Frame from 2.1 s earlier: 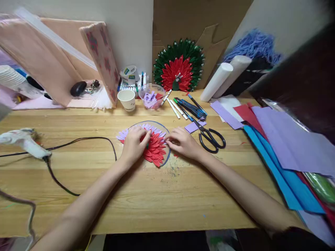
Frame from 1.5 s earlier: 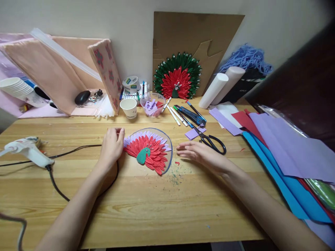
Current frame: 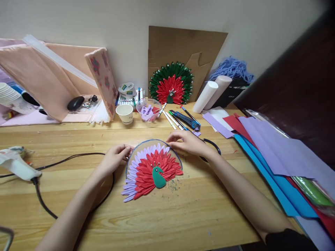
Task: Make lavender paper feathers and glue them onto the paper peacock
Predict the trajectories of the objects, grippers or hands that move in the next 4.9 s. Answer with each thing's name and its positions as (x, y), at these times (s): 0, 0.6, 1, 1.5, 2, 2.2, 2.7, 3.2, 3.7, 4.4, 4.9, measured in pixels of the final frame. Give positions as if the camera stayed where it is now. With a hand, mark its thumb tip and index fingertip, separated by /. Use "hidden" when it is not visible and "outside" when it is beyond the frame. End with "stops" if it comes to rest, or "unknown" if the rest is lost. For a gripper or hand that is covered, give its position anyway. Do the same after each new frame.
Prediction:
right hand: (169, 144)/(167, 144) (168, 149)/(168, 151) (169, 150)/(168, 152) (167, 148)/(166, 151) (168, 147)/(168, 148) (167, 148)/(167, 149) (167, 149)/(166, 150) (166, 150)/(166, 151) (166, 150)/(166, 151) (171, 154)/(167, 156) (170, 154)/(166, 158)

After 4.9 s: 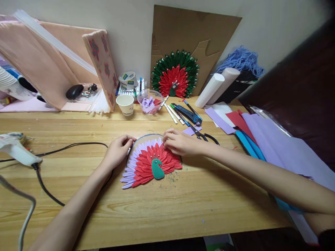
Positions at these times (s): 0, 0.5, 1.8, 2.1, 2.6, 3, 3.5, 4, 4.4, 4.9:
red and lavender paper peacock: (152, 160) (153, 160) (141, 138) stops
small folded lavender paper: (192, 130) (192, 130) (195, 130) (198, 133) (193, 137) (198, 130) (198, 131) (196, 132) (202, 132) (205, 127)
left hand: (133, 140)/(136, 141) (137, 143)/(136, 141) (180, 132)/(185, 126) (189, 141)/(186, 136) (185, 130)/(184, 134) (187, 127)/(185, 132) (189, 139)/(188, 136) (189, 140)/(187, 134) (188, 138)/(188, 137) (190, 138)/(190, 137)
right hand: (169, 147)/(165, 150) (184, 147)/(182, 143) (195, 132)/(195, 126) (193, 136)/(191, 132) (191, 139)/(192, 142) (190, 139)/(192, 142) (188, 140)/(188, 147) (187, 142)/(188, 148) (188, 141)/(189, 148) (191, 138)/(192, 145)

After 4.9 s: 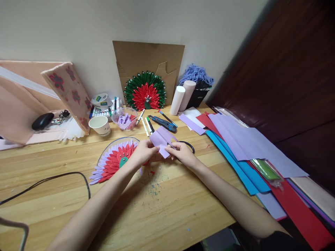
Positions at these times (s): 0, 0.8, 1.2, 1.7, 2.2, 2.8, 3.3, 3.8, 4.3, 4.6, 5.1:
small folded lavender paper: (163, 140) (166, 141) (166, 134) (148, 125) (145, 124) (151, 125) (153, 126) (149, 127) (152, 129) stops
black-handled scissors: (181, 145) (181, 145) (179, 149) (171, 143) (164, 153) (167, 148) (167, 148) (164, 151) stops
left hand: (163, 148)/(164, 148) (169, 146)/(167, 147) (168, 141)/(164, 144) (150, 130)/(152, 132) (151, 126)/(150, 130) (155, 130)/(153, 133) (157, 130)/(154, 134) (153, 132)/(151, 135) (154, 132)/(152, 136) stops
right hand: (164, 149)/(168, 154) (169, 141)/(173, 151) (178, 135)/(175, 142) (173, 151)/(177, 150) (177, 151)/(165, 171) (177, 146)/(163, 162) (180, 145)/(167, 162) (169, 153)/(167, 161) (177, 150)/(164, 165) stops

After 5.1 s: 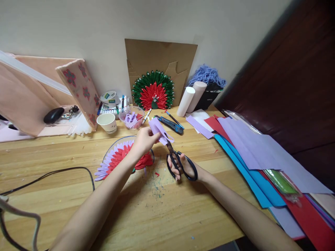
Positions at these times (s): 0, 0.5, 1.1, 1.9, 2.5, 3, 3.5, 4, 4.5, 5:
small folded lavender paper: (160, 130) (161, 131) (161, 132) (162, 134) (162, 138) (170, 127) (170, 132) (154, 132) (167, 141) (172, 141)
black-handled scissors: (174, 155) (174, 155) (173, 155) (173, 158) (171, 161) (177, 153) (174, 156) (180, 164) (176, 155) (176, 155)
left hand: (162, 133)/(159, 138) (161, 136)/(160, 140) (157, 133)/(156, 136) (162, 131)/(157, 135) (162, 132)/(160, 138) (163, 131)/(157, 145) (161, 127)/(159, 130) (151, 123)/(151, 125) (162, 129)/(160, 132) (164, 129)/(162, 127)
right hand: (184, 154)/(170, 167) (182, 154)/(170, 166) (180, 158)/(173, 167) (182, 161)/(172, 170) (183, 166)/(174, 173) (189, 157)/(176, 164) (185, 161)/(173, 167) (209, 171)/(177, 178) (194, 159)/(173, 171) (192, 158)/(173, 169)

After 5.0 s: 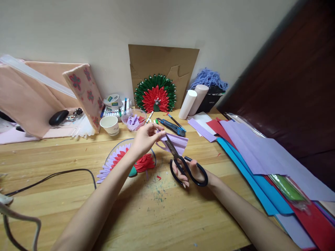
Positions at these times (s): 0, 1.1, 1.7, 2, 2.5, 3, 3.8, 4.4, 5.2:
small folded lavender paper: (175, 144) (171, 148) (171, 144) (169, 145) (168, 146) (168, 147) (164, 156) stops
black-handled scissors: (178, 158) (178, 161) (179, 158) (177, 158) (178, 158) (179, 158) (180, 157) (180, 157) (179, 146)
small lavender paper feather: hidden hidden hidden hidden hidden hidden (171, 138) (172, 138) (148, 139)
left hand: (167, 132)/(164, 130) (168, 134)/(160, 128) (169, 136)/(165, 140) (169, 139)/(167, 143) (168, 140)/(167, 145) (167, 141)/(165, 146) (171, 139)/(170, 144) (172, 140)/(170, 145) (148, 139)/(145, 145)
right hand: (195, 162)/(175, 173) (189, 164)/(176, 172) (187, 160)/(176, 168) (190, 159)/(175, 169) (185, 161)/(173, 168) (183, 159)/(175, 168) (191, 158)/(174, 167) (183, 158)/(175, 166) (175, 147)/(176, 143)

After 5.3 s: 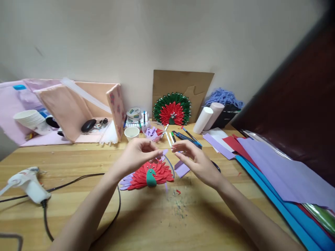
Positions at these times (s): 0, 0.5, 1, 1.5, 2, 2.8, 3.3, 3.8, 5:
small lavender paper feather: (164, 152) (131, 142) (138, 141) (139, 142) (139, 142) (140, 142) (142, 140) (142, 138) (144, 137)
left hand: (165, 153)/(160, 156) (132, 141)/(135, 140) (138, 144)/(139, 142) (139, 143)/(141, 143) (137, 146)/(138, 146) (143, 144)/(145, 144) (143, 139)/(144, 144) (143, 140)/(147, 140) (145, 140)/(146, 143)
right hand: (177, 153)/(173, 148) (133, 141)/(133, 140) (141, 140)/(139, 139) (142, 145)/(141, 144) (148, 141)/(148, 142) (146, 142)/(146, 143) (146, 141)/(142, 143) (145, 137)/(143, 136) (148, 138)/(146, 134)

